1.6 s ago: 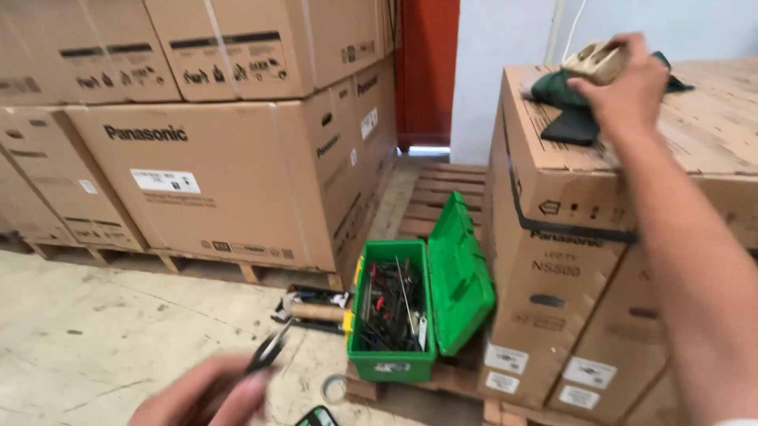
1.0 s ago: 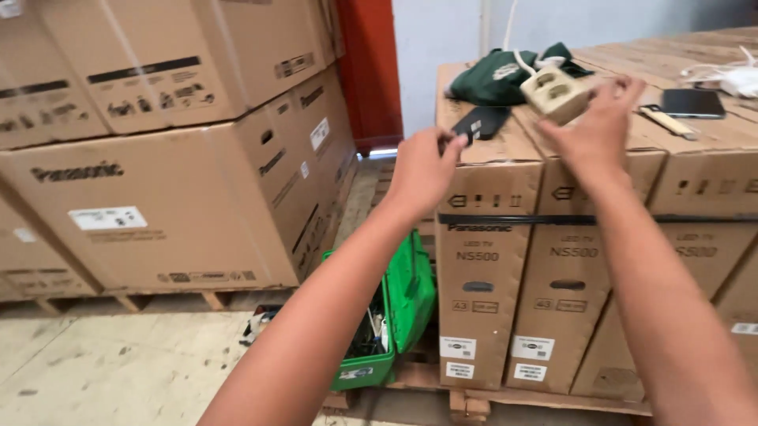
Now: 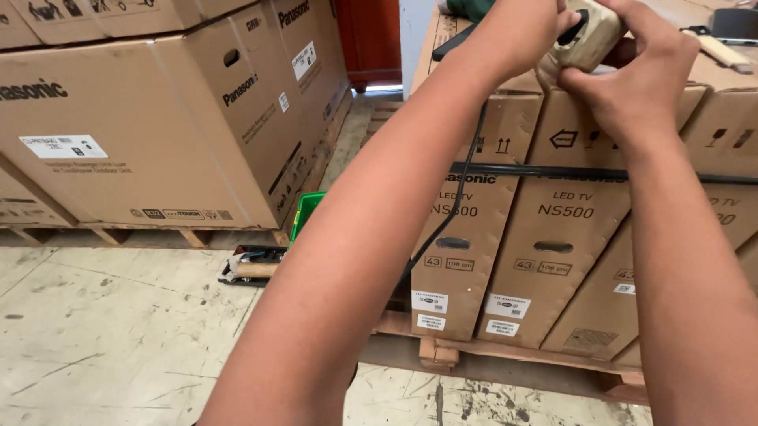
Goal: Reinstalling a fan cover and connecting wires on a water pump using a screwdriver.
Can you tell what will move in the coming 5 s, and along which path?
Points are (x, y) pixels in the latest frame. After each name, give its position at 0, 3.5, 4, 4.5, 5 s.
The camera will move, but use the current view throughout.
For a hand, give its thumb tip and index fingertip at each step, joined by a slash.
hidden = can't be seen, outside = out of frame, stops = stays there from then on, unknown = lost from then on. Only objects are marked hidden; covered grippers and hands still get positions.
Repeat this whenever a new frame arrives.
black power cord with plug and alligator clips: (456, 201) outside stops
right hand: (569, 65)/(589, 13) outside outside outside outside

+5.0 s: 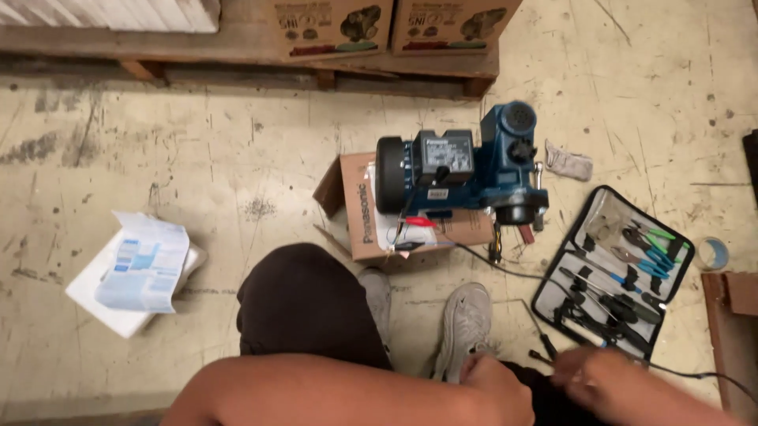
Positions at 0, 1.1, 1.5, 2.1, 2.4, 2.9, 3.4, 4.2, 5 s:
blue water pump: (464, 172) (464, 172) (464, 172) (464, 172) (464, 172) (464, 172) (472, 177) (477, 175) (473, 185)
left hand: (499, 414)/(491, 424) (398, 108)/(381, 122) (404, 61)/(399, 79) (405, 131)/(411, 140) (400, 131)/(412, 147) (405, 129)/(414, 146) (482, 140)/(455, 156) (482, 136)/(465, 148) (482, 140)/(461, 152)
right hand: (564, 383)/(558, 389) (473, 332)/(470, 337) (507, 351)/(511, 364) (555, 296)/(534, 301) (556, 158)/(549, 137) (516, 141)/(497, 105) (539, 178)/(533, 175) (527, 262)/(491, 238) (521, 163)/(505, 106)

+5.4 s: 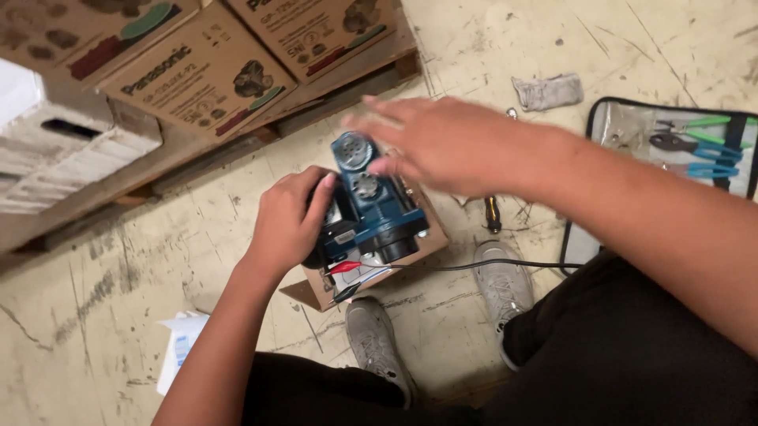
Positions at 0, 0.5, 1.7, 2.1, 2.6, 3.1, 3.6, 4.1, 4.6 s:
left hand: (329, 180)/(333, 191) (330, 180)/(335, 186) (333, 180)/(340, 181) (335, 178)/(343, 178) stops
right hand: (372, 177)/(347, 131) (464, 173)/(479, 172) (417, 198)/(422, 206) (418, 189)/(426, 201) (408, 161)/(401, 165) (402, 158)/(402, 169) (428, 204)/(427, 209) (424, 203)/(425, 208) (423, 202)/(415, 202)

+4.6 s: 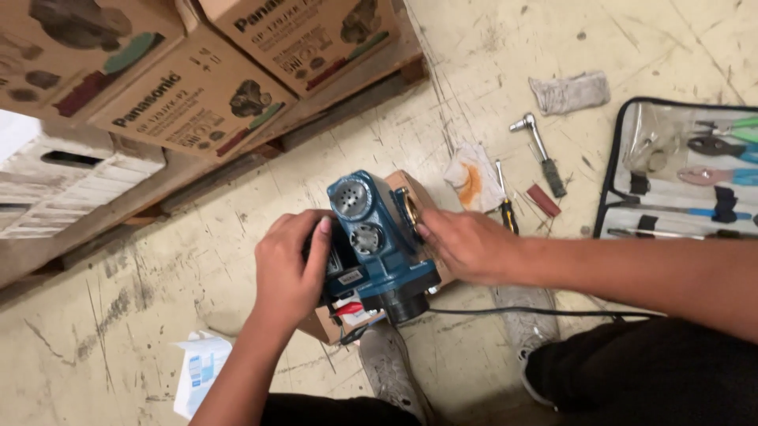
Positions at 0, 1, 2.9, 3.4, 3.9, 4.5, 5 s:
black power cord with plug and alligator clips: (527, 310) (527, 310) hidden hidden hidden (463, 283) (424, 300)
blue water pump: (371, 246) (358, 260) hidden hidden (345, 218) (344, 240) (338, 241)
right hand: (427, 239)/(419, 236) (465, 181)/(482, 180) unknown

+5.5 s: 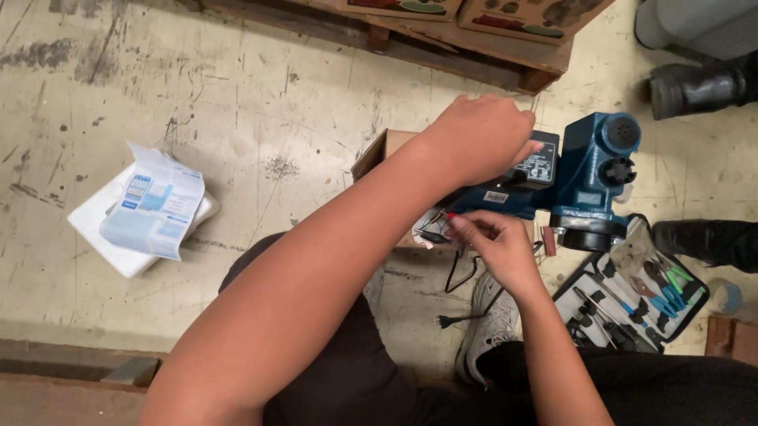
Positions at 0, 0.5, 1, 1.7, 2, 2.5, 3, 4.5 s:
black power cord with plug and alligator clips: (455, 270) (466, 279) (460, 273) (462, 274) (449, 274) (446, 276) (440, 279) (503, 283)
left hand: (530, 145)/(514, 134) (552, 126)/(484, 141) (545, 117)/(482, 132) (557, 125)/(508, 126) (559, 123)/(513, 121) (555, 122)/(513, 119) (540, 128)/(502, 124) (519, 128)/(477, 126)
right hand: (453, 220)/(450, 219) (484, 236)/(464, 221) (483, 236)/(469, 217) (475, 227)/(462, 220) (460, 230)/(458, 218) (466, 241)/(467, 232) (469, 255)/(474, 238) (434, 266)/(417, 267)

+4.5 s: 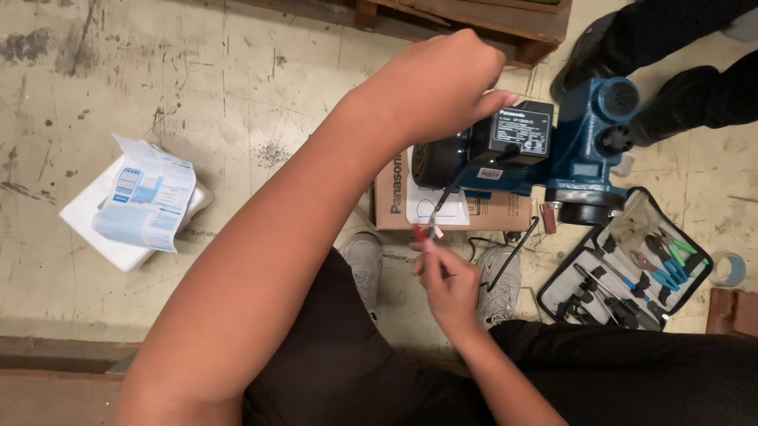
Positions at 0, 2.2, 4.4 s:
black power cord with plug and alligator clips: (497, 263) (432, 270) (432, 270)
left hand: (508, 99)/(463, 99) (503, 182)/(521, 111) (534, 131)/(491, 97)
right hand: (427, 248)/(409, 250) (577, 267)/(578, 256) unknown

